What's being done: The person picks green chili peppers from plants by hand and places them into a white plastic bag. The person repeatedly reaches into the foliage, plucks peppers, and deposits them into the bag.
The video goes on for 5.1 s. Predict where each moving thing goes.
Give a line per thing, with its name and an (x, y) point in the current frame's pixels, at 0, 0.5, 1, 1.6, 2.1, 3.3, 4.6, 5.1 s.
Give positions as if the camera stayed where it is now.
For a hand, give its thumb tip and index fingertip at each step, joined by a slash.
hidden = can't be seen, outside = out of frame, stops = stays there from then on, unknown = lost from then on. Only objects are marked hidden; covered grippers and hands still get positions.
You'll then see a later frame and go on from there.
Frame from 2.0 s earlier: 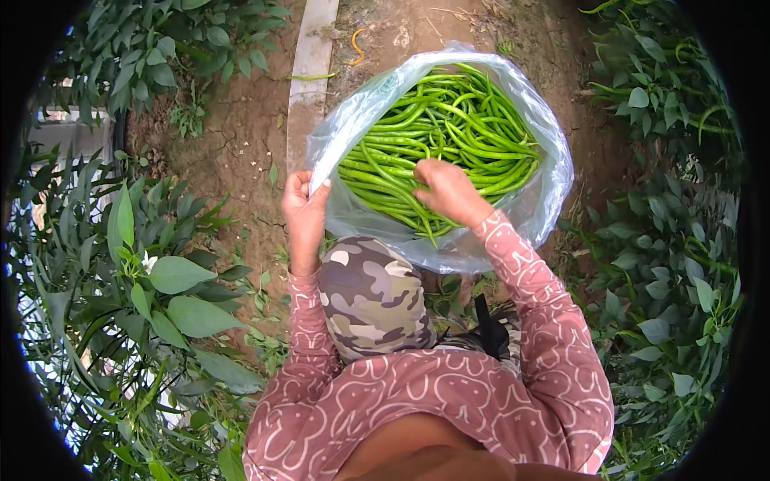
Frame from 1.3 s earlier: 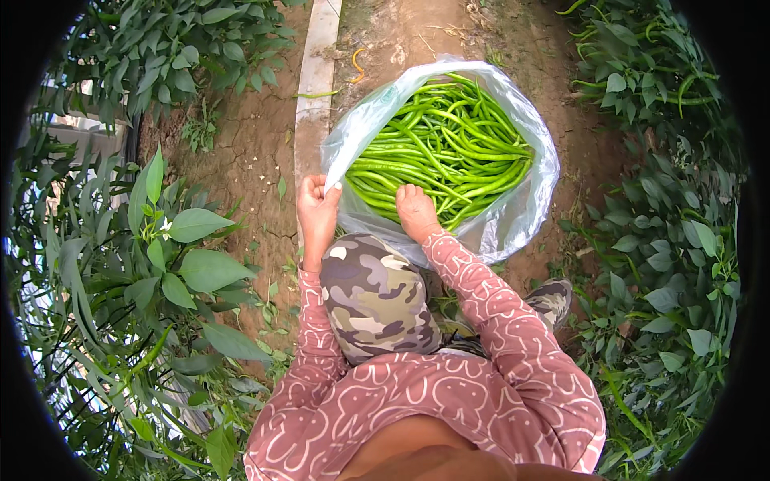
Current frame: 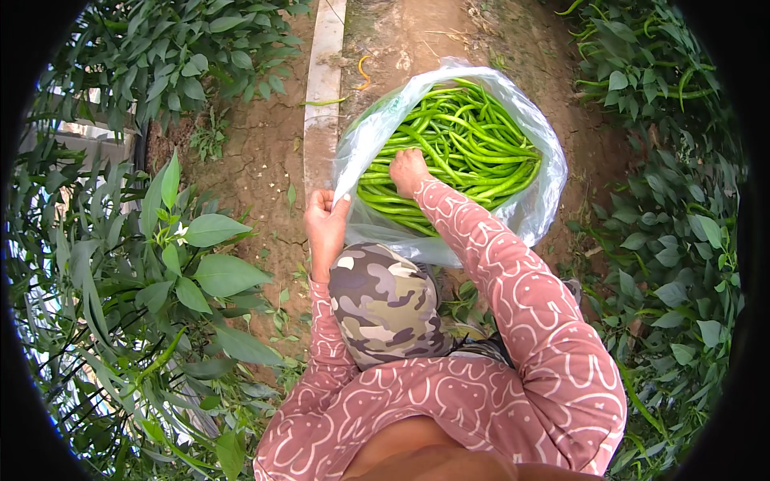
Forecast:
clear plastic bag of green chili peppers: (450, 161) (450, 161) (450, 161) (450, 161) (457, 157) (440, 152) (436, 30) (440, 36)
left hand: (345, 195)/(338, 198) (342, 183)/(337, 190) (343, 186)/(336, 192) (345, 178)/(337, 186) (332, 168)/(321, 175) (358, 170)/(339, 149) (322, 15)/(323, 14) (382, 28)/(375, 31)
right hand: (405, 182)/(403, 173) (419, 140)/(418, 133) (429, 189)/(428, 185) (451, 181)/(449, 174) (380, 209)/(384, 204) (527, 140)/(545, 127) (540, 29)/(543, 26) (615, 177)/(613, 167)

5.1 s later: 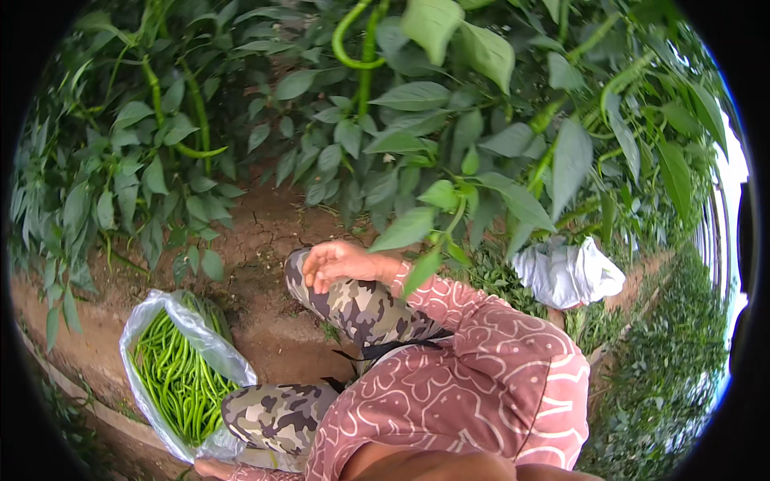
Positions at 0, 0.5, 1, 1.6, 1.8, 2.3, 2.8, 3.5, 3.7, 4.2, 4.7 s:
clear plastic bag of green chili peppers: (186, 373) (171, 371) (171, 353) (225, 390) stops
white sack of chili peppers: (568, 273) (561, 277) (533, 278) (477, 280) (478, 262) (491, 286) (546, 306) (583, 332) stops
curled green chili pepper: hidden hidden (290, 66) (290, 66) (290, 66) (290, 66) (290, 66) (458, 49) (590, 77) (644, 343) hidden
left hand: (196, 434)/(198, 437) (163, 423)/(171, 430) (204, 420)/(202, 419) (177, 412)/(172, 414) (185, 372)/(175, 376) (220, 394)/(209, 400) (261, 409)/(251, 416) (269, 363)/(252, 354) (310, 338)/(298, 323) (513, 359)/(524, 347) (586, 189)/(588, 167)
right hand: (322, 274)/(311, 272) (577, 259)/(586, 257) (457, 268)/(462, 259) (502, 238)/(489, 238) (454, 242)/(450, 242) (441, 282)/(457, 274) (474, 268)/(482, 251) (552, 22)/(526, 16) (707, 131)/(686, 105) (658, 357)/(661, 344) (645, 195)/(641, 187)

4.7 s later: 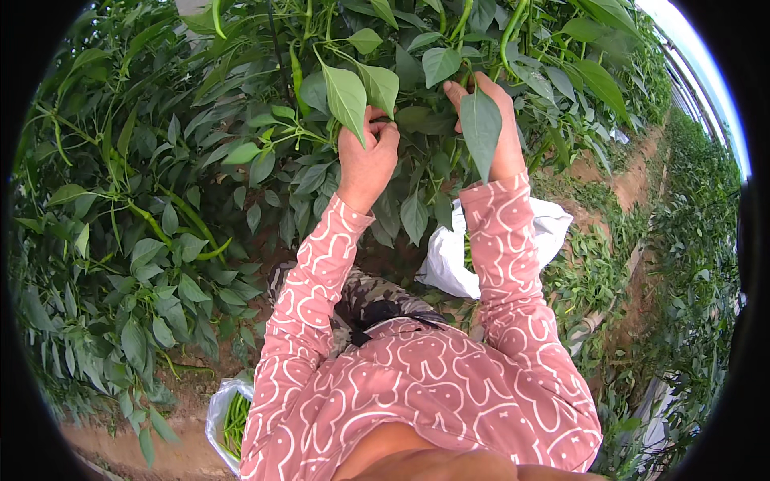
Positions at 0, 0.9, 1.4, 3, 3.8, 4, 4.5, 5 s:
bunch of long green chili peppers: hidden hidden (484, 182) (328, 92) (332, 102) (334, 102) (320, 97) (319, 100)
long green chili pepper: hidden hidden hidden hidden hidden hidden (484, 111) (478, 215)
left hand: (394, 125)/(388, 109) (393, 139)/(400, 101) (374, 141)/(383, 107) (354, 90)/(349, 63) (359, 87)/(355, 61) (360, 88)/(357, 61) (348, 86)/(347, 62) (344, 88)/(341, 62)
right hand: (463, 88)/(466, 86) (440, 105)/(455, 104) (482, 77)/(473, 73) (455, 46)/(470, 44) (457, 40)/(466, 44) (462, 42)/(471, 51) (470, 65)/(474, 67) (460, 221)/(454, 205)

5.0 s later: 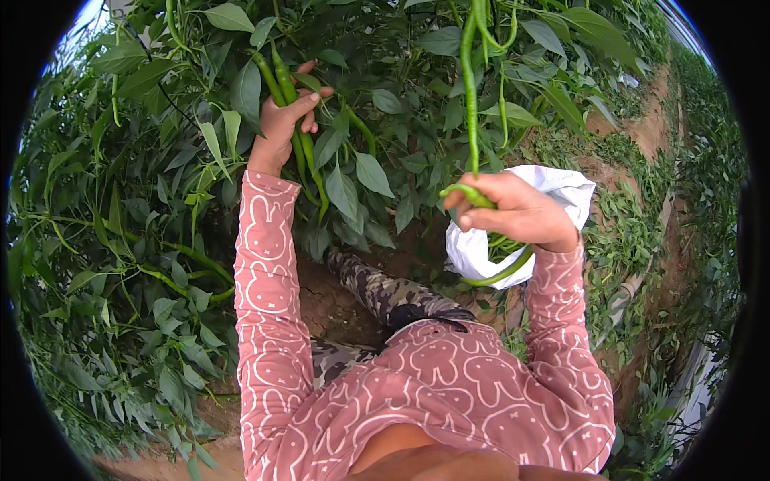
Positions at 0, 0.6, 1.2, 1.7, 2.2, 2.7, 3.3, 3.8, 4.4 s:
bunch of long green chili peppers: (295, 114) (298, 125) (298, 139) (321, 159) (292, 134) (276, 139) (292, 158) (285, 153) (301, 146)
long green chili pepper: (484, 204) (322, 129) (319, 151) (327, 189) (310, 163) (284, 169) (299, 205) (301, 199) (316, 195)
long green chili pepper: hidden hidden (469, 208) (358, 146) (305, 182) hidden hidden hidden hidden
left hand: (314, 95)/(308, 69) (333, 127)/(318, 90) (309, 131)/(321, 134) (355, 158)/(350, 145) (311, 112)/(312, 109) (289, 134)/(302, 120) (320, 164)/(324, 113) (310, 161)/(308, 136) (321, 151)/(314, 115)
right hand: (464, 215)/(455, 198) (346, 97)/(356, 79) (416, 115)/(411, 126) (348, 90)/(350, 85) (380, 116)/(378, 114) (381, 115)/(382, 104) (423, 245)/(410, 235) (415, 69)/(392, 72) (446, 79)/(444, 76)

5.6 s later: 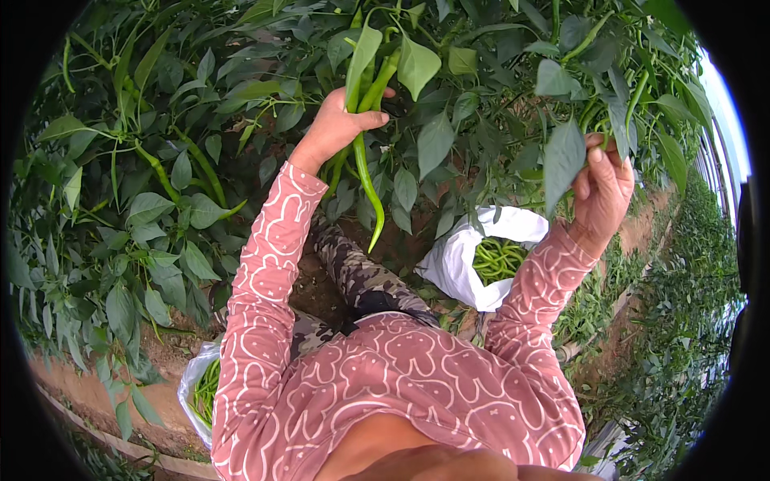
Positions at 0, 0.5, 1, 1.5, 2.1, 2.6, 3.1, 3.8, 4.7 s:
bunch of long green chili peppers: (359, 108) (327, 87) (336, 88) (310, 83) (313, 89) (314, 94) (310, 100) (317, 113) (317, 110)
long green chili pepper: (361, 156) (334, 139) (335, 148) (319, 131) (322, 137) (326, 141) (322, 145) (330, 155) (330, 152)
left hand: (384, 118)/(389, 94) (353, 91)/(356, 67) (358, 95)/(365, 65) (335, 89)/(336, 61) (336, 97)/(334, 68) (333, 92)/(334, 73) (336, 97)/(340, 80) (341, 120)/(341, 106) (342, 117)/(351, 88)
right hand: (595, 153)/(592, 144) (466, 241)/(465, 230) (505, 138)/(485, 125) (502, 109)/(501, 106) (460, 57)/(443, 47) (450, 87)/(447, 76) (412, 188)/(405, 173) (465, 128)/(470, 113) (449, 115)/(454, 110)

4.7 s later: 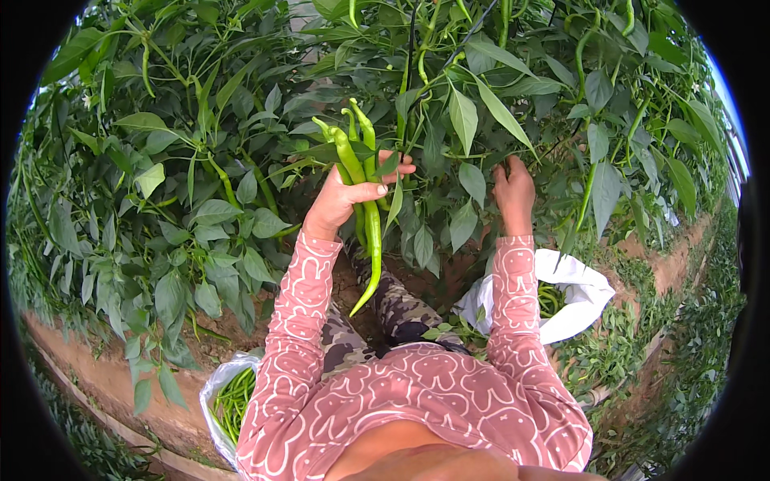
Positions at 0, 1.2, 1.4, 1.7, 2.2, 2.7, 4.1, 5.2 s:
bunch of long green chili peppers: (361, 178) (438, 292) (428, 212) (380, 177) (404, 218) (440, 248) (411, 254) (378, 177)
long green chili pepper: (373, 222) (414, 253) (420, 257) (397, 214) (408, 262) (428, 290) (405, 299) hidden
long green chili pepper: hidden hidden hidden (446, 158) (433, 245) hidden hidden hidden
left hand: (385, 190)/(396, 152) (444, 303)/(443, 287) (442, 228)/(441, 214) (401, 174)/(393, 155) (428, 232)/(429, 212) (459, 265)/(454, 246) (426, 266)/(438, 250) (392, 160)/(394, 130)
right hand: (498, 167)/(504, 161) (445, 125)/(450, 117) (437, 116)/(446, 115) (443, 112)/(449, 115) (443, 194)/(449, 200) (444, 214)/(444, 209) (492, 175)/(489, 174) (455, 189)/(452, 187)

